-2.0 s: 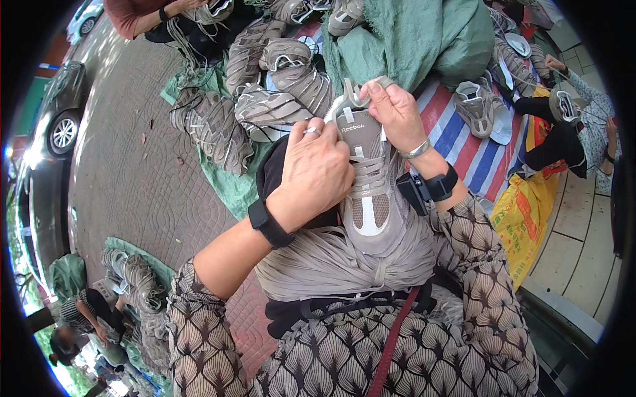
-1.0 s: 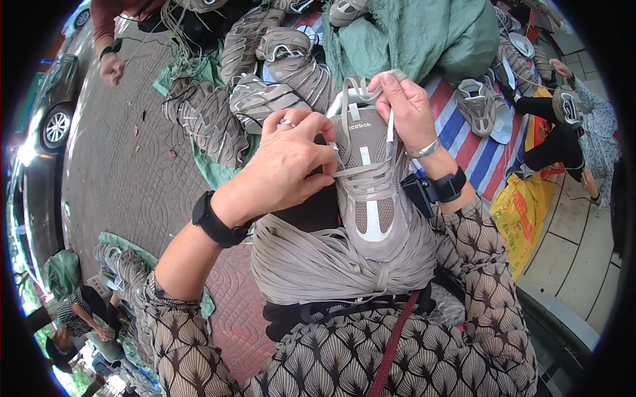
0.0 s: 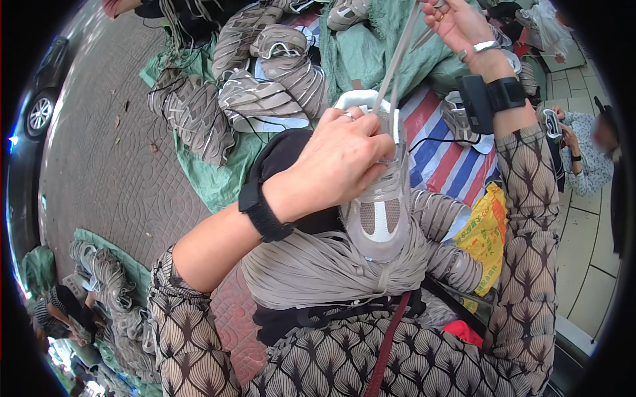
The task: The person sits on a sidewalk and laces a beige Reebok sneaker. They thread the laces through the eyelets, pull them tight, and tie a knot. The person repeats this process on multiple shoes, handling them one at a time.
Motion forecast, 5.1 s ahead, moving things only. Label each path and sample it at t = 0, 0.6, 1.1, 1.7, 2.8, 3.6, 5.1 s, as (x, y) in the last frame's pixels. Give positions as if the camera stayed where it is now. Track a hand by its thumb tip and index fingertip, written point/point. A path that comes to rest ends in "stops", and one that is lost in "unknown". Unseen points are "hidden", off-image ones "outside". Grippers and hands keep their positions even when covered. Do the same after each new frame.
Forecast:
beige Reebok sneaker: (380, 181) (388, 179) (398, 175) (382, 172) (380, 181) (404, 214) (375, 176)
flat beige shoelace: (390, 129) (388, 142) (394, 134) (368, 156) (396, 150) (440, 142) (366, 166)
left hand: (376, 167)/(380, 156) (387, 179)/(376, 175) (384, 167)/(397, 142) (367, 77)/(378, 81) (360, 158)/(356, 143) (531, 171)/(511, 179) (361, 170)/(356, 164)
right hand: outside (466, 2)/(445, 3) outside (388, 13)/(395, 19) (580, 95)/(570, 73) (559, 136)/(543, 121) (396, 161)/(381, 165)

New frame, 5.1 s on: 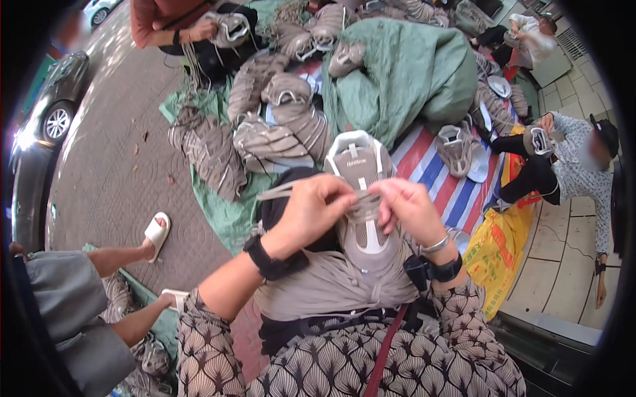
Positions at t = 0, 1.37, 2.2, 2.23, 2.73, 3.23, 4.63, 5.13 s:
flat beige shoelace: (358, 197) (360, 199) (360, 197) (360, 197) (359, 199) (362, 197) (374, 187) (369, 189)
left hand: (353, 200)/(349, 195) (351, 191)/(344, 188) (344, 190)/(341, 185) (348, 189)/(345, 184) (345, 188)/(337, 184) (353, 188)/(351, 182) (283, 166)/(284, 154) (340, 189)/(334, 184)
right hand: (382, 191)/(370, 196) (389, 201)/(375, 192) (390, 201)/(374, 196) (389, 200)/(374, 195) (396, 181)/(385, 174) (384, 184)/(379, 174) (482, 183)/(485, 188) (460, 210)/(462, 213)

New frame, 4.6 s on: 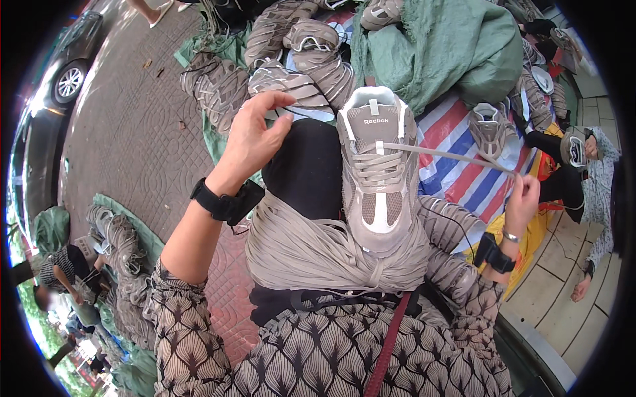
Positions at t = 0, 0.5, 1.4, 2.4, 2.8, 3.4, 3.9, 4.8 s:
flat beige shoelace: (396, 151) (389, 152) (380, 158) (354, 135) (374, 147) (385, 164) (375, 160) (376, 161)
left hand: (288, 116)/(291, 101) (354, 149)/(348, 141) (387, 102)/(402, 104) (321, 133)/(315, 150) (308, 152)/(293, 179) (371, 187)/(358, 200) (366, 153)/(361, 144) (359, 147)/(355, 139)
right hand: (514, 174)/(516, 180) (485, 196)/(486, 200) (456, 193)/(458, 186) (383, 133)/(360, 100) (481, 121)/(442, 87) (449, 166)/(449, 152) (393, 151)/(396, 148) (388, 142)/(394, 139)

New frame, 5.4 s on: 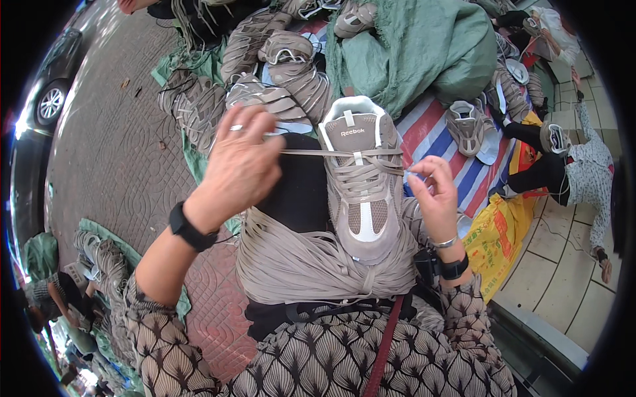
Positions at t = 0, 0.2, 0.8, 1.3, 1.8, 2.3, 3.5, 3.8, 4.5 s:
left hand: (267, 159)/(270, 150) (182, 171)/(179, 165) (132, 203)/(135, 207) (129, 209)/(133, 200) (148, 209)/(153, 205) (201, 159)/(202, 144) (128, 203)/(133, 194) (143, 218)/(147, 212) (292, 148)/(297, 145)
right hand: (411, 178)/(417, 167) (402, 182)/(406, 171) (403, 183)/(402, 168) (469, 173)/(466, 168) (526, 194)/(524, 189) (412, 171)/(413, 153) (485, 157)/(481, 149) (513, 196)/(511, 190) (409, 152)/(398, 132)

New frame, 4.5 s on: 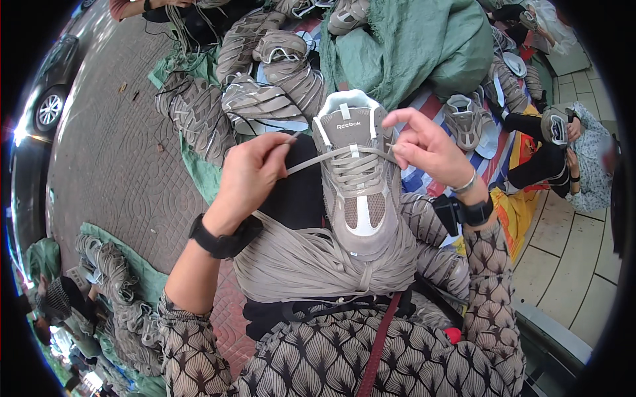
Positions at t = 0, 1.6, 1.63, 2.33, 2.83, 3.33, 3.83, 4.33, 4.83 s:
left hand: (282, 146)/(287, 143) (326, 157)/(318, 153) (324, 160)/(317, 152) (331, 154)/(322, 153) (328, 156)/(320, 152) (340, 51)/(339, 55) (325, 8)/(337, 19) (325, 176)/(315, 152) (327, 142)/(326, 142)
right hand: (401, 145)/(389, 125) (394, 152)/(383, 131) (398, 153)/(385, 130) (405, 161)/(396, 144) (385, 159)/(393, 149) (339, 46)/(334, 61) (367, 15)/(355, 22) (358, 45)/(347, 60) (363, 43)/(351, 60)

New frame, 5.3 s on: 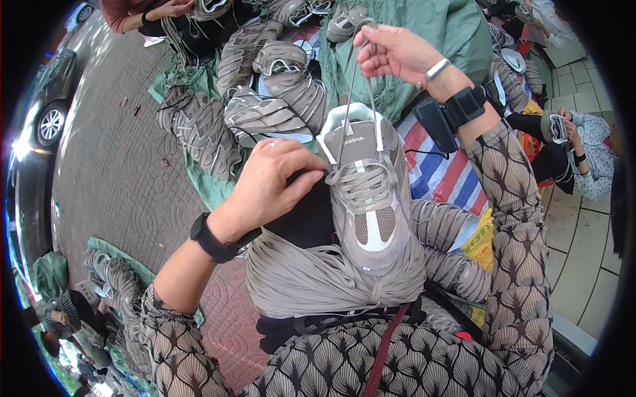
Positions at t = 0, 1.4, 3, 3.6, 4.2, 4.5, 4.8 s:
left hand: (318, 178)/(318, 169) (364, 70)/(379, 88) (302, 158)/(306, 153) (328, 162)/(321, 162) (333, 168)/(324, 159) (341, 135)/(335, 142) (326, 53)/(329, 55)
right hand: (365, 29)/(355, 44) (352, 12)/(349, 21) (401, 151)/(408, 167) (394, 147)/(399, 142) (396, 161)/(399, 151) (364, 129)/(371, 131) (349, 46)/(339, 49)

